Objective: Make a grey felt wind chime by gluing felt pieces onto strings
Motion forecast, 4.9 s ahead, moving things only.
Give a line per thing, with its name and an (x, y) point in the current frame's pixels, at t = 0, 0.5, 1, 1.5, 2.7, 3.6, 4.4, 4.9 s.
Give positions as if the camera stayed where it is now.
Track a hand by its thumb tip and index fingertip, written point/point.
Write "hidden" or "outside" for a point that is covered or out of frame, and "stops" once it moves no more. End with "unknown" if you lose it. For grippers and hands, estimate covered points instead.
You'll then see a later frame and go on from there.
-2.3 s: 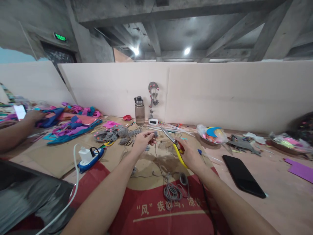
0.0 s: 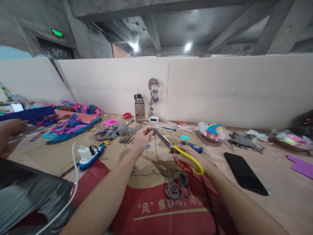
scissors with yellow and red handles: (176, 149) (176, 149) (177, 149) (175, 156) (171, 159) stops
blue hot glue gun: (195, 148) (195, 148) (195, 148) (195, 148) hidden (193, 133) (180, 137) (178, 137)
small grey felt piece: (154, 132) (154, 132) (154, 132) (149, 126) (153, 131) (161, 132) stops
grey string: (157, 157) (158, 157) (158, 157) (170, 181) stops
left hand: (155, 132)/(156, 129) (155, 132)/(156, 130) (154, 132)/(155, 130) (149, 128)/(148, 126) (153, 132)/(150, 130) (162, 133)/(159, 133) stops

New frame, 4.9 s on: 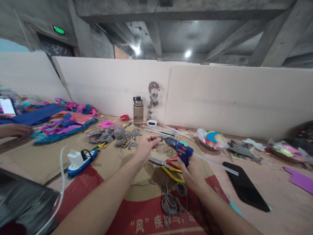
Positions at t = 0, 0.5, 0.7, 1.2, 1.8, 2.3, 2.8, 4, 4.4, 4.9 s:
blue hot glue gun: (181, 148) (181, 148) (180, 148) (180, 148) (180, 148) (181, 148) (182, 149) (182, 149) (191, 150) (195, 169)
small grey felt piece: (161, 138) (162, 138) (162, 138) (161, 138) (161, 138) (161, 138) (162, 138) (161, 138) (156, 137) (154, 136)
left hand: (162, 139)/(159, 139) (162, 139)/(159, 139) (162, 139)/(158, 139) (162, 139)/(158, 139) (162, 139)/(158, 139) (162, 140)/(158, 139) (162, 140)/(159, 139) (162, 140)/(159, 140) (157, 137)/(154, 136) (154, 137)/(151, 137)
right hand: (179, 157)/(176, 154) (178, 157)/(176, 154) (178, 157)/(176, 155) (178, 157)/(175, 154) (178, 158)/(176, 155) (178, 158)/(176, 156) (178, 158)/(176, 156) (178, 158)/(176, 154) (186, 152)/(187, 153) (183, 158)/(182, 159)

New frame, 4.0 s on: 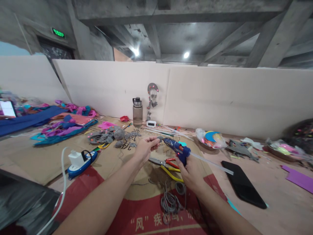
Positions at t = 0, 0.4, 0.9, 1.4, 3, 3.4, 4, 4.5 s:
scissors with yellow and red handles: (168, 166) (168, 166) (168, 166) (167, 166) (182, 157) (187, 156) (175, 157) (173, 159)
blue hot glue gun: (179, 148) (188, 148) (200, 171) stops
small grey felt piece: (160, 138) (156, 137) (153, 136) (152, 133) (163, 142) (173, 153) (164, 145) (162, 145)
left hand: (161, 140)/(158, 140) (156, 138)/(153, 137) (154, 137)/(150, 137) (153, 135)/(151, 133) (164, 145)/(160, 145) (174, 155)/(169, 155) (166, 146)/(162, 145) (165, 146)/(161, 145)
right hand: (177, 157)/(175, 154) (185, 152)/(186, 152) (182, 157)/(181, 158) (177, 170)/(171, 158) (173, 156)/(175, 150) (175, 156)/(178, 147) (168, 161)/(172, 148) (167, 162)/(171, 150)

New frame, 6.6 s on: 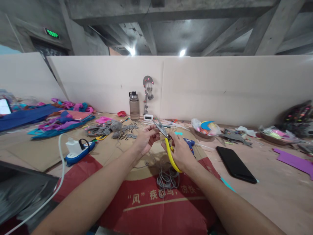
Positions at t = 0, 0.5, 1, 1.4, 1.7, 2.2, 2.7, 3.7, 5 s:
scissors with yellow and red handles: (167, 141) (167, 141) (167, 141) (171, 139) (177, 137) (181, 136) (175, 136) (167, 142) (167, 141)
small grey felt piece: (158, 129) (158, 129) (158, 128) (159, 127) (161, 129) (169, 139) (162, 129) (156, 130) (158, 130)
left hand: (161, 130)/(156, 129) (161, 130)/(156, 130) (160, 129)/(157, 128) (159, 128)/(156, 127) (161, 130)/(159, 127) (170, 140)/(168, 135) (163, 131)/(160, 133) stops
right hand: (164, 143)/(166, 136) (164, 143)/(166, 138) (164, 144)/(165, 139) (165, 140)/(168, 134) (169, 137)/(170, 132) (170, 137)/(172, 133) (166, 138)/(168, 134) (163, 144)/(165, 136) (164, 144)/(166, 136)

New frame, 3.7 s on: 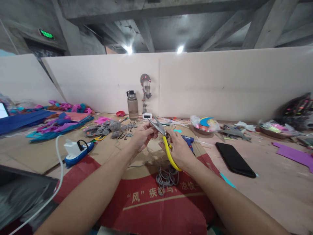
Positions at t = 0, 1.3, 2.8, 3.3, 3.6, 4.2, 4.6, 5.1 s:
scissors with yellow and red handles: (165, 140) (166, 139) (179, 134) (173, 136) (166, 139) stops
small grey felt piece: (154, 129) (156, 128) (165, 136) (160, 129) (155, 127) stops
left hand: (159, 129)/(157, 129) (159, 130)/(158, 130) (168, 137)/(166, 133) (161, 130)/(158, 130) (160, 129)/(157, 126) (160, 131)/(157, 128) stops
right hand: (162, 142)/(164, 134) (162, 142)/(165, 134) (169, 135)/(171, 129) (164, 139)/(167, 129) (162, 143)/(165, 133) (163, 141)/(165, 133) (163, 141)/(166, 136) (162, 141)/(165, 138)

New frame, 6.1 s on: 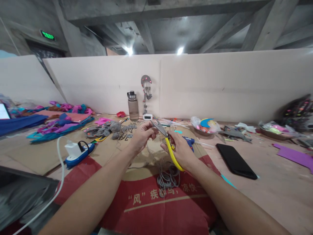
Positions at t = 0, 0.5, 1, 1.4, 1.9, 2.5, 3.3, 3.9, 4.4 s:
scissors with yellow and red handles: (167, 140) (167, 141) (174, 137) (170, 138) (166, 148) (168, 157) stops
small grey felt piece: (155, 129) (155, 129) (157, 126) (156, 128) (151, 122) (163, 132) (167, 137) (165, 136) (157, 127)
left hand: (159, 130)/(157, 130) (157, 131)/(156, 131) (158, 129)/(157, 129) (159, 128)/(156, 130) (154, 125)/(153, 125) (164, 135)/(161, 137) (167, 141)/(166, 142) (165, 137)/(163, 140) (159, 129)/(156, 132)
right hand: (163, 144)/(164, 136) (162, 144)/(165, 138) (166, 138)/(167, 137) (166, 139)/(167, 134) (168, 152)/(167, 145) (169, 138)/(167, 137) (171, 139)/(170, 141) (169, 140)/(170, 142) (170, 145)/(171, 144)

